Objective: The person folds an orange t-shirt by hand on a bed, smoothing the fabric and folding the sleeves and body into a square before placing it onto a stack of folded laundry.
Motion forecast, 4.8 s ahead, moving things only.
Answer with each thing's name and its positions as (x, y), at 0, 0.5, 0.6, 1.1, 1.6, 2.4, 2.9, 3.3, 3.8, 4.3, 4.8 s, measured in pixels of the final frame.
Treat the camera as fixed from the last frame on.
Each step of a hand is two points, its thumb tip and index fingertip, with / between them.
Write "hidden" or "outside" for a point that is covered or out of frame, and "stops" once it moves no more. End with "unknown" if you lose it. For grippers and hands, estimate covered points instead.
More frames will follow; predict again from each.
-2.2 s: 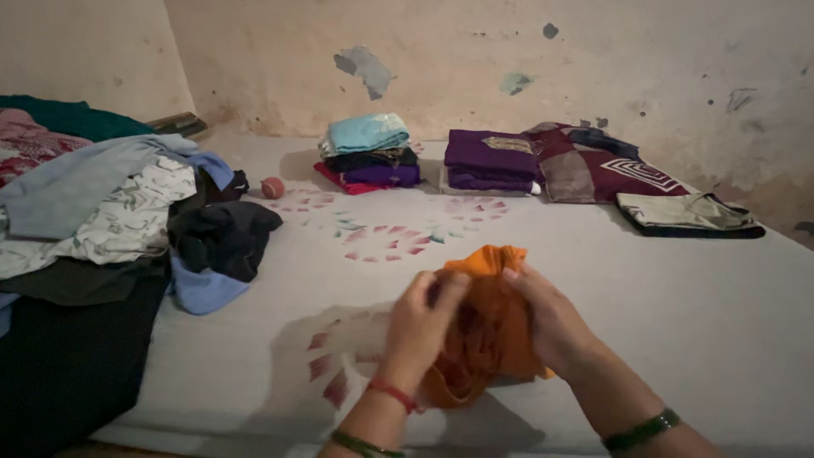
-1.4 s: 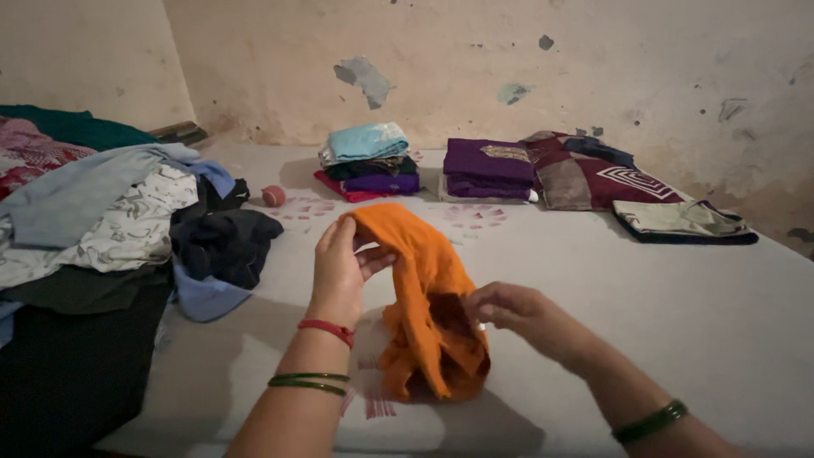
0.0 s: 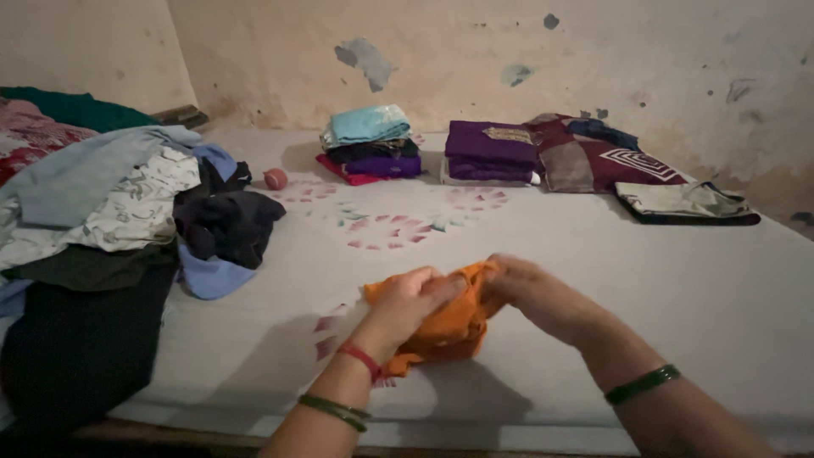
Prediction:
orange t-shirt: (443, 321) (465, 299) (468, 305) (481, 294) (461, 285) (478, 303) (478, 263) (490, 289) (458, 285) (482, 286) (491, 289)
left hand: (451, 284)/(454, 290) (440, 249)/(456, 244) (465, 255)/(479, 253) (467, 246)/(493, 239) (435, 237)/(448, 241) (441, 330)/(429, 270) (405, 253)/(398, 249) (409, 269)/(383, 243) (499, 324)/(496, 301) (531, 320)/(528, 287) (512, 324)/(506, 310)
right hand: (488, 276)/(478, 289) (503, 237)/(489, 233) (514, 232)/(500, 227) (507, 264)/(496, 248) (545, 218)/(527, 223) (500, 294)/(512, 255) (555, 247)/(539, 232) (600, 274)/(604, 252) (539, 311)/(554, 304) (612, 297)/(607, 292) (607, 294)/(604, 282)

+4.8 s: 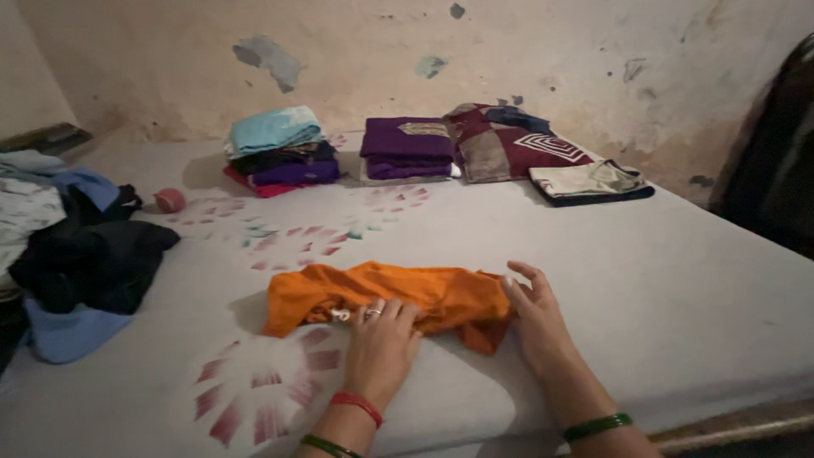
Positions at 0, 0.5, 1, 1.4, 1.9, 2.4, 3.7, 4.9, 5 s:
orange t-shirt: (397, 295) (387, 299) (392, 297) (383, 295) (380, 291) (358, 294) (377, 324) (352, 284) (350, 265)
left hand: (421, 330)/(414, 316) (284, 310)/(261, 310) (273, 306)/(244, 300) (292, 299)/(290, 278) (295, 305)/(283, 310) (320, 287)/(301, 242) (341, 308)/(327, 276) (229, 239)/(224, 228) (201, 230)/(195, 214)
right hand: (511, 283)/(509, 270) (507, 280)/(496, 281) (506, 284)/(495, 279) (360, 308)/(356, 288) (348, 288)/(348, 291) (366, 266)/(360, 283) (377, 283)/(375, 296) (454, 230)/(438, 215) (475, 212)/(463, 197)

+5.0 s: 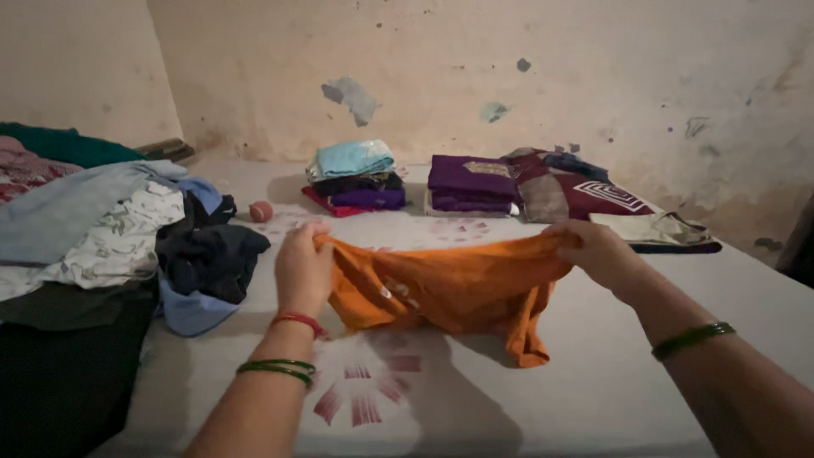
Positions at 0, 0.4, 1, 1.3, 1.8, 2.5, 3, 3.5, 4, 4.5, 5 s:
orange t-shirt: (445, 288) (451, 258) (451, 233) (460, 184) (475, 299) (481, 322) (479, 312) (461, 328) (477, 331) (464, 325) (464, 323)
left hand: (328, 243)/(325, 229) (313, 199)/(309, 202) (349, 155)/(345, 155) (371, 115)/(362, 121) (405, 353)/(397, 342) (481, 374)/(475, 370) (501, 347)/(488, 345) (375, 281)/(374, 284) (407, 291)/(394, 283) (398, 281)/(395, 275) (379, 274)/(377, 267)
right hand: (563, 253)/(551, 238) (574, 194)/(571, 192) (572, 176)/(562, 175) (581, 158)/(580, 150) (604, 338)/(600, 329) (641, 351)/(640, 350) (636, 348)/(644, 351) (502, 280)/(500, 279) (421, 255)/(433, 247) (406, 260)/(410, 256) (403, 236)/(407, 232)

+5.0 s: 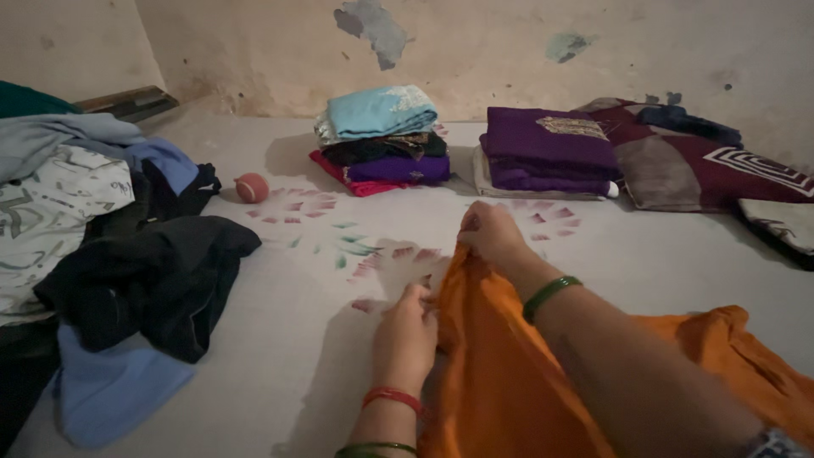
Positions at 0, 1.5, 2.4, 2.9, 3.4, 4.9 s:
orange t-shirt: (579, 401) (601, 406) (622, 406) (621, 401) (621, 395) (620, 392)
left hand: (431, 312)/(425, 297) (436, 327)/(438, 312) (534, 302)/(535, 295) (522, 304)/(521, 296) (519, 303)/(516, 294) (601, 336)/(591, 301)
right hand: (460, 237)/(466, 229) (749, 339)/(755, 341) (749, 343)/(740, 340) (770, 346)/(755, 349) (775, 328)/(755, 326) (795, 339)/(782, 341)

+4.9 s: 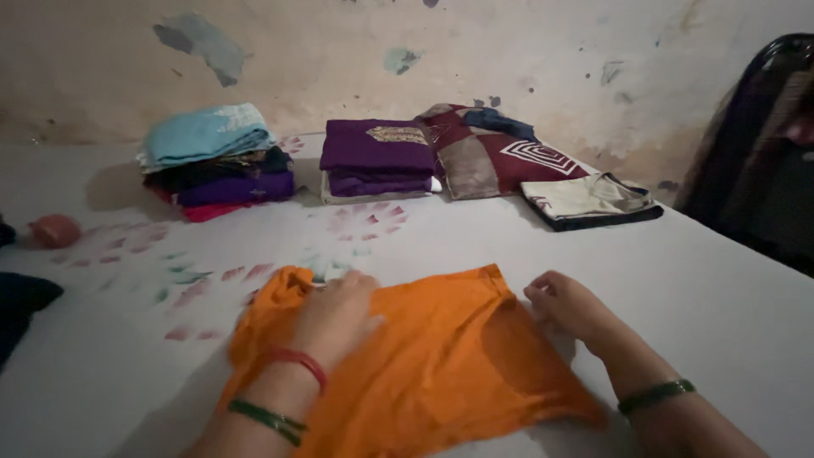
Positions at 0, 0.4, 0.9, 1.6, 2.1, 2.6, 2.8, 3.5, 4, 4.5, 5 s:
orange t-shirt: (407, 363) (386, 372) (375, 410) (372, 415) (383, 427) (385, 421) (389, 439) outside outside outside outside
left hand: (378, 320)/(372, 291) outside/(432, 450) outside outside outside outside outside outside outside outside outside
right hand: (529, 292)/(529, 295) (557, 336)/(563, 333) (606, 440)/(589, 430) outside/(546, 442) outside outside/(557, 437) outside outside outside outside outside

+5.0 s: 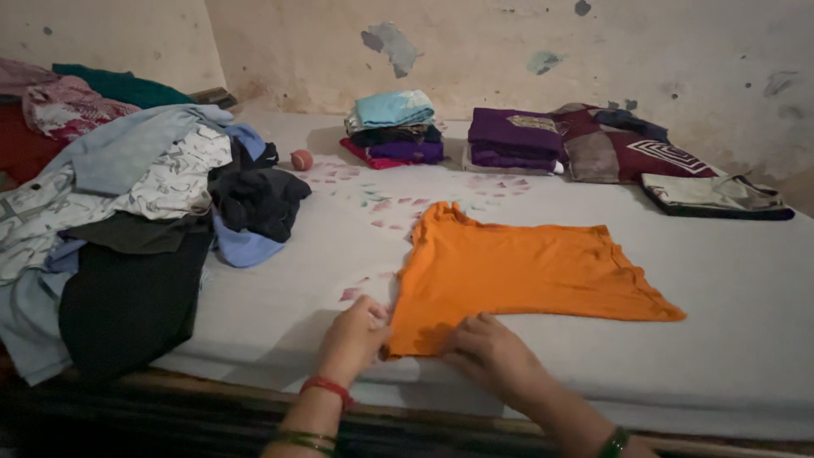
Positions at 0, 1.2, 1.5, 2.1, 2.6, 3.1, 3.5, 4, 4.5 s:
orange t-shirt: (515, 272) (516, 280) (510, 277) (509, 272) (520, 272) (516, 271) (512, 270) (511, 267) (498, 266)
left hand: (391, 327)/(382, 315) (406, 234)/(403, 241) (402, 225)/(398, 224) (517, 260)/(502, 237) (505, 223)/(507, 222) (498, 221)/(492, 221) (497, 220)/(490, 220) (584, 255)/(583, 247) (615, 290)/(613, 270)
right hand: (452, 356)/(454, 349) (488, 282)/(496, 257) (489, 279)/(499, 253) (648, 268)/(647, 256) (605, 229)/(601, 223) (600, 229)/(595, 227) (598, 225)/(599, 224) (627, 238)/(624, 240) (653, 304)/(666, 318)

